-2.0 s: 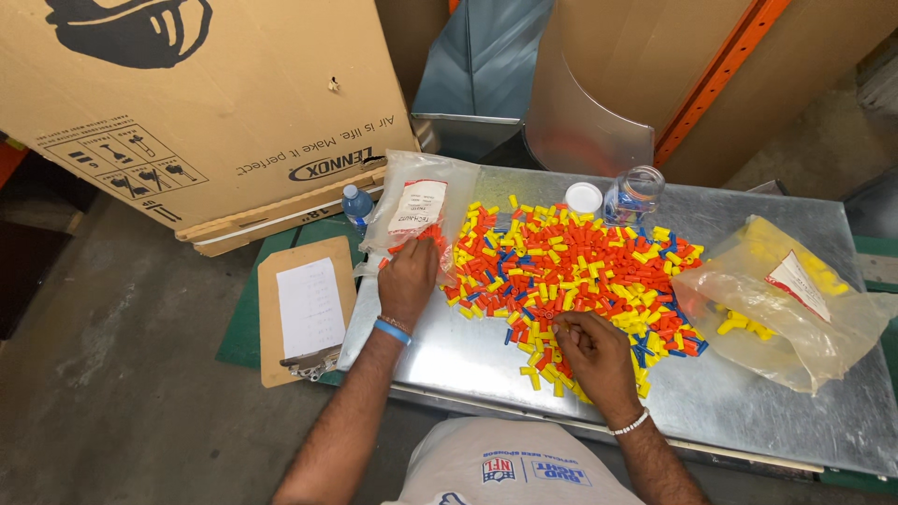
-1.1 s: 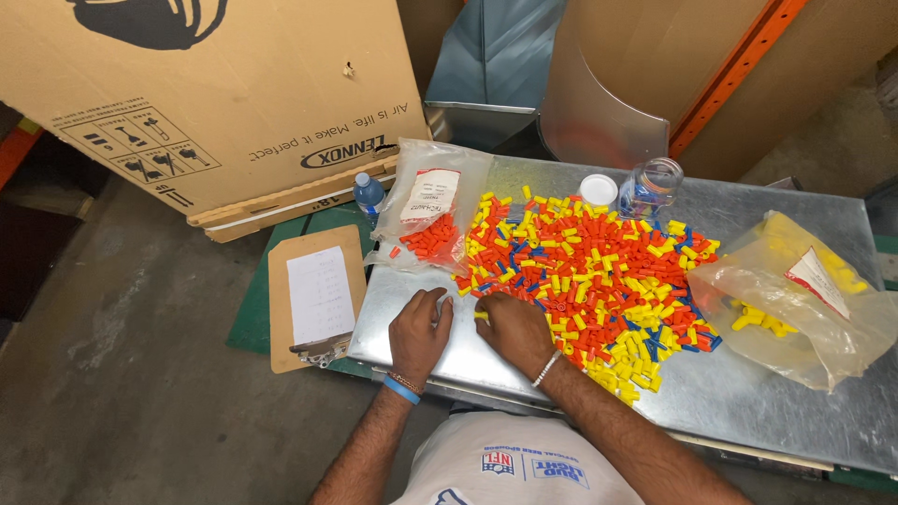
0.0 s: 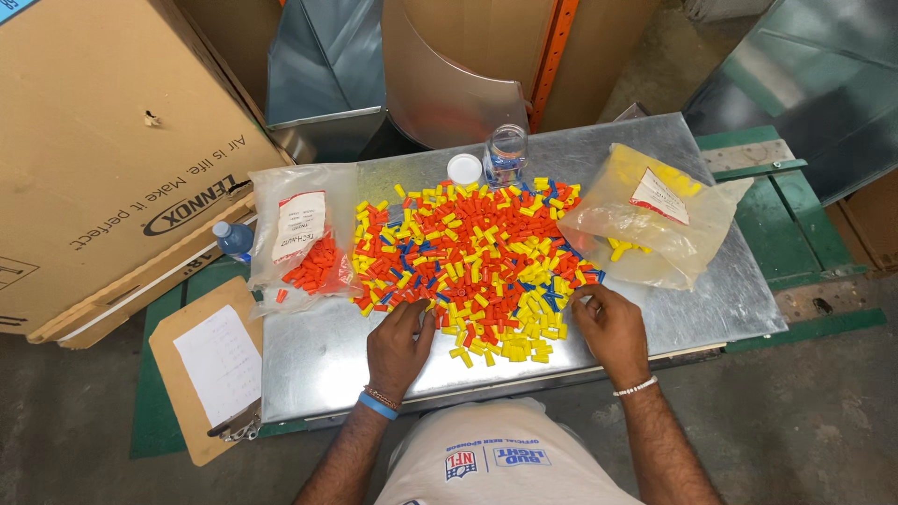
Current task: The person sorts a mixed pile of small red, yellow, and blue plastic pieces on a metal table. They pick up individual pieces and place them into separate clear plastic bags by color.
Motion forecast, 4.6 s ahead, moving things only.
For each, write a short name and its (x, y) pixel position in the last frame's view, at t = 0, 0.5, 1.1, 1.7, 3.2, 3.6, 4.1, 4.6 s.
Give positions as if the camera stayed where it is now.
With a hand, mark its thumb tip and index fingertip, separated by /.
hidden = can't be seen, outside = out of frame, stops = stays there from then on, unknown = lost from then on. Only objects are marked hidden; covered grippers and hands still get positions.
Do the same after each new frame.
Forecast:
yellow plastic piece: (563, 331) (563, 331) (618, 254) hidden hidden hidden hidden hidden
yellow plastic piece: hidden hidden hidden hidden hidden (396, 312) (433, 315) (483, 306)
left hand: (430, 312)/(429, 303) (434, 313)/(434, 306) (436, 315)/(435, 308) (431, 318)/(431, 311) (378, 344)/(376, 337) (389, 320)/(394, 307) (427, 323)/(430, 312) (474, 324)/(473, 305)
right hand: (578, 305)/(575, 299) (566, 343)/(572, 322) (611, 256)/(623, 267) (518, 316)/(512, 294) (406, 269)/(396, 256) (484, 296)/(478, 285) (446, 327)/(442, 314) (492, 315)/(488, 302)

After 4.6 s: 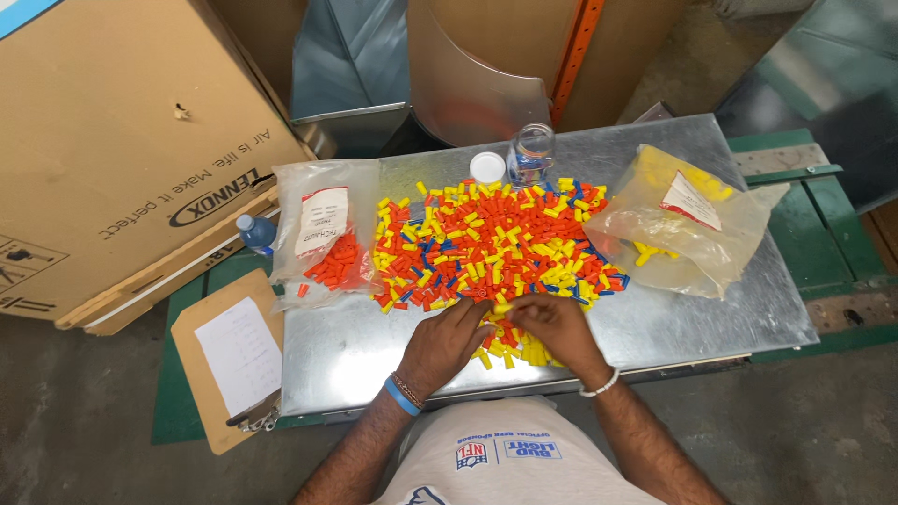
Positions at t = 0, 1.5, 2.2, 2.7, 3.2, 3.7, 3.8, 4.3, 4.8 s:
yellow plastic piece: hidden (564, 277) (641, 259) hidden hidden hidden hidden hidden hidden
yellow plastic piece: hidden hidden hidden hidden hidden hidden hidden (587, 305) (638, 258)
left hand: (493, 327)/(493, 306) (490, 333)/(486, 317) (493, 336)/(490, 320) (496, 339)/(493, 324) (493, 347)/(492, 331) (493, 350)/(492, 336) (493, 351)/(492, 338) (502, 350)/(499, 338) (503, 346)/(502, 334)
right hand: (511, 317)/(508, 304) (560, 285)/(561, 264) (628, 262)/(646, 264) (579, 297)/(588, 288) (587, 289)/(597, 285) (604, 302)/(604, 293) (598, 313)/(597, 304) (589, 316)/(592, 303) (618, 271)/(628, 255)

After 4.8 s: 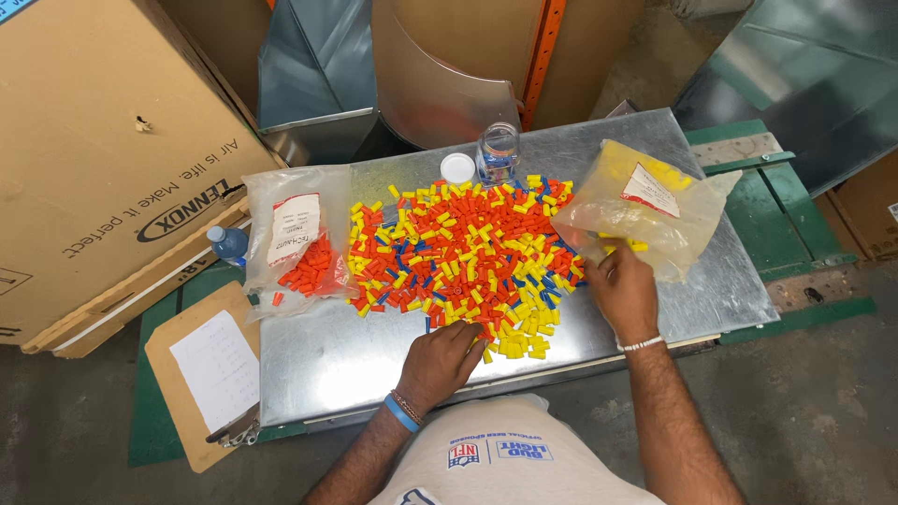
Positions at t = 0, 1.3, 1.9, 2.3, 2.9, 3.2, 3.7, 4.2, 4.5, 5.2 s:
blue plastic piece: hidden hidden hidden hidden (540, 271) (514, 181) hidden hidden hidden hidden
left hand: (484, 341)/(482, 329) (467, 338)/(464, 327) (453, 335)/(450, 327) (462, 334)/(461, 325) (462, 334)/(461, 326) (461, 337)/(457, 328) (448, 339)/(442, 326) (423, 282)/(424, 276) (431, 282)/(428, 272) (427, 273)/(423, 268)
right hand: (591, 262)/(600, 246) (493, 147)/(497, 144) (525, 260)/(534, 260) (553, 305)/(557, 301) (537, 274)/(545, 270) (505, 185)/(505, 182) (489, 188)/(497, 182) (510, 297)/(508, 291) stops

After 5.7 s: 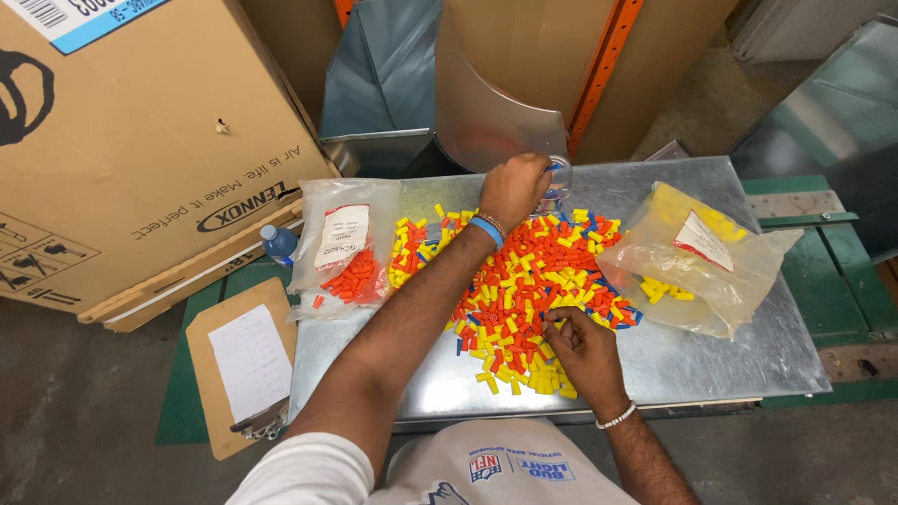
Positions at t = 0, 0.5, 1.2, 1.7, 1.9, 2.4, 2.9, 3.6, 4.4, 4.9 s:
blue plastic piece: (459, 346) (459, 346) (504, 256) (535, 194) (548, 170) hidden hidden hidden hidden hidden
yellow plastic piece: hidden hidden hidden hidden hidden hidden (483, 373) (528, 354) hidden hidden
left hand: (548, 175)/(548, 169) (493, 270)/(490, 269) (451, 351)/(451, 346) (516, 225)/(504, 221) (555, 173)/(547, 172) (521, 292)/(521, 282) (475, 380)/(480, 369) (521, 360)/(526, 347) (498, 370)/(490, 361) (504, 369)/(499, 360)
right hand: (549, 326)/(546, 317) (543, 331)/(541, 321) (532, 331)/(530, 323) (547, 332)/(545, 321) (557, 337)/(557, 324) (559, 351)/(559, 343) (539, 362)/(536, 353) (534, 362)/(535, 352) (605, 360)/(611, 351) (611, 338)/(622, 342)

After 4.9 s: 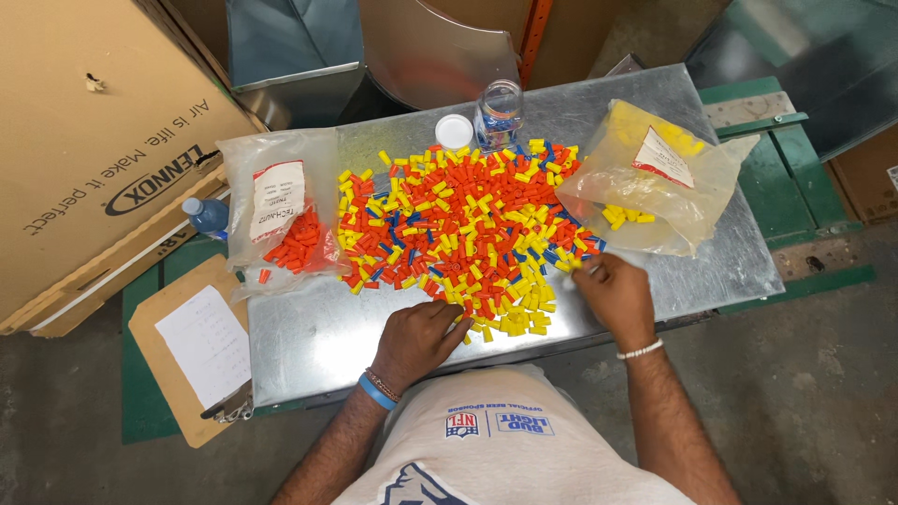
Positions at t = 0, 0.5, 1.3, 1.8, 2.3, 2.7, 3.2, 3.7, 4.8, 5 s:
right hand: (574, 272)/(585, 274) (571, 271)/(575, 256) (592, 250)/(596, 247) (576, 277)/(581, 267) (571, 251)/(577, 245) (569, 265)/(572, 256) (574, 276)/(582, 270) (586, 254)/(591, 242) (567, 316)/(562, 298) (561, 319)/(553, 302)

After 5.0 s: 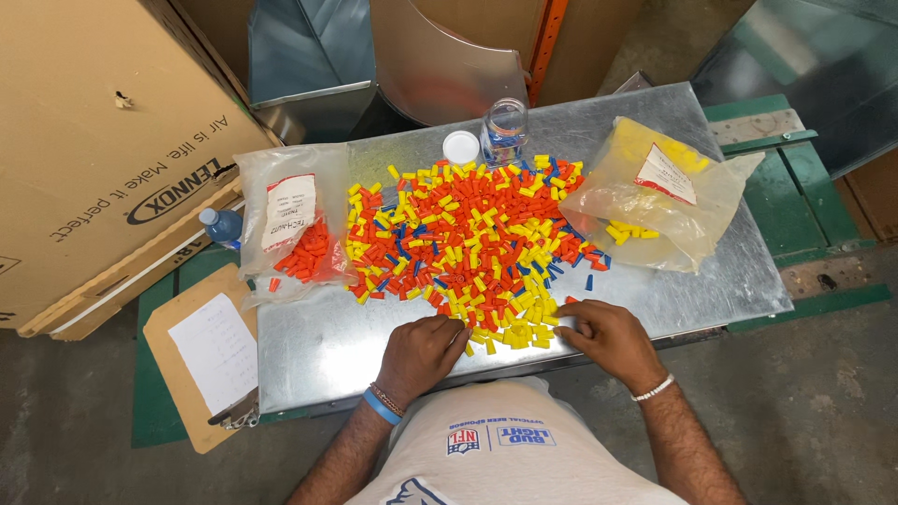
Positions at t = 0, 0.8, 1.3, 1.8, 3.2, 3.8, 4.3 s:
right hand: (566, 331)/(558, 315) (593, 260)/(592, 253) (572, 291)/(574, 279) (561, 294)/(567, 285) (561, 303)/(562, 288) (542, 285)/(542, 279) (526, 285)/(535, 279)

